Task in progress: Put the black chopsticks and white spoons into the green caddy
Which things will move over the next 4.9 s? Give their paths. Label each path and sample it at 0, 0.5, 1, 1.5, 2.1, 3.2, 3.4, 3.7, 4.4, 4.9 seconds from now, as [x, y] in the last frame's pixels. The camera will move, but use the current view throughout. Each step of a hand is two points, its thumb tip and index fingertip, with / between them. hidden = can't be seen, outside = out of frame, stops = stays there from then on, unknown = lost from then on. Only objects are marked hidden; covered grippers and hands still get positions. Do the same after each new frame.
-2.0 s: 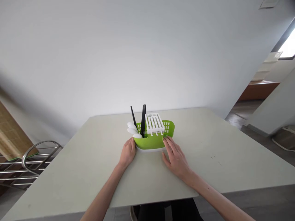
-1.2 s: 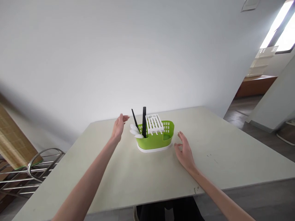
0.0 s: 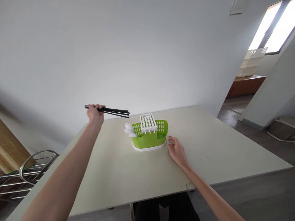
bunch of black chopsticks: [108, 110] [71, 172] [71, 185] [75, 178] stops
bunch of white spoons: [130, 130] [130, 130] [130, 130] [130, 130] [130, 130] [134, 124] [132, 121] [126, 119] [97, 142] [99, 159]
left hand: [93, 104]/[95, 106] [88, 144]/[80, 148] [92, 155]/[92, 148] [93, 152]/[88, 141] [139, 132]/[135, 122] [135, 116]/[132, 121] [132, 111]/[129, 118] [122, 106]/[119, 113] [102, 130]/[98, 136] [108, 145]/[98, 148]
right hand: [170, 144]/[169, 137] [170, 147]/[168, 141] [170, 148]/[169, 143] [170, 148]/[169, 143] [169, 146]/[167, 142] [169, 147]/[165, 146] stops

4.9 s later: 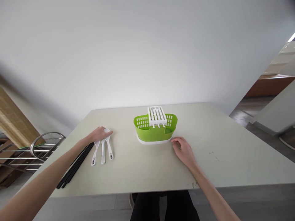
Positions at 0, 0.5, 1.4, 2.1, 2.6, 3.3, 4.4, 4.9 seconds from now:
green utensil caddy: [156, 128] [156, 128] [156, 128] [121, 116] [110, 117] [107, 116] stops
left hand: [112, 133]/[102, 135] [114, 135]/[110, 137] [175, 118]/[171, 107] [120, 107]/[122, 102] [110, 110]/[110, 103] [152, 139]/[154, 144] stops
right hand: [175, 143]/[171, 142] [175, 143]/[172, 142] [176, 143]/[172, 141] [175, 143]/[171, 143] [174, 143]/[172, 143] [173, 144]/[171, 144] [172, 130]/[170, 132] [173, 129]/[174, 132]

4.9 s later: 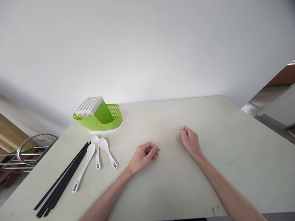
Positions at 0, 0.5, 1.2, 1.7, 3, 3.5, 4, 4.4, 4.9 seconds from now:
bunch of black chopsticks: [64, 179] [64, 179] [64, 179] [64, 179] [59, 172] [50, 165] [132, 158] [151, 152] [158, 153]
left hand: [158, 147]/[159, 154] [158, 146]/[158, 153] [159, 151]/[158, 157] [90, 150]/[90, 145] [57, 181]/[56, 181] [54, 173]/[50, 168] [132, 162]/[130, 165] [140, 165]/[144, 162] [151, 165]/[151, 163]
right hand: [183, 132]/[183, 136] [183, 133]/[187, 137] [183, 134]/[187, 137] [183, 135]/[186, 140] [181, 136]/[180, 142] [180, 136]/[179, 142] [181, 136]/[180, 141] stops

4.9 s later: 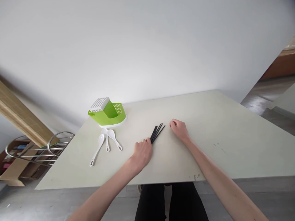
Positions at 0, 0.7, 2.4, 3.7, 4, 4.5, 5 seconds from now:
green utensil caddy: [108, 114] [108, 114] [108, 114] [108, 114] [108, 114] [145, 107] [162, 107]
bunch of white spoons: [106, 143] [106, 143] [170, 137] [170, 143] stops
left hand: [147, 147]/[148, 147] [118, 141]/[101, 137] [165, 145]/[163, 145] [117, 106]/[111, 99] [100, 104]/[102, 103] [143, 97]/[144, 96] [166, 98]/[167, 93]

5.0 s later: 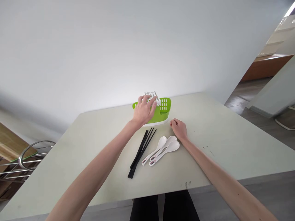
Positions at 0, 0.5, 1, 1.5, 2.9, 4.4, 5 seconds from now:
pair of black chopsticks: hidden hidden hidden hidden [145, 151] [141, 151] [140, 122]
left hand: [156, 103]/[157, 98] [151, 108]/[154, 100] [145, 141]/[144, 138] [145, 141]/[144, 140] [148, 145]/[145, 143] [142, 145]/[141, 149] [143, 124]/[142, 126]

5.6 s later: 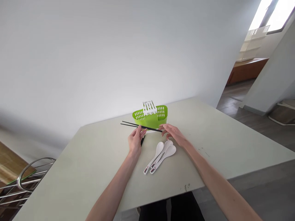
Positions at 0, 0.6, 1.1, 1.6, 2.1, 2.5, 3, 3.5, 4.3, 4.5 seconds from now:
bunch of black chopsticks: [142, 141] [142, 141] [142, 141] [142, 141] [142, 141] [142, 141] [142, 141] [142, 141] [132, 161] [131, 162]
pair of black chopsticks: [142, 126] [144, 127] [144, 127] [144, 124] [119, 100] [137, 106] [140, 107] stops
left hand: [141, 125]/[143, 128] [145, 127]/[147, 128] [140, 125]/[141, 126] [140, 122]/[141, 123] [119, 98]/[119, 100] [140, 105]/[137, 107] [141, 105]/[140, 106] [129, 106]/[128, 106] [133, 151]/[130, 154] [133, 151]/[130, 154]

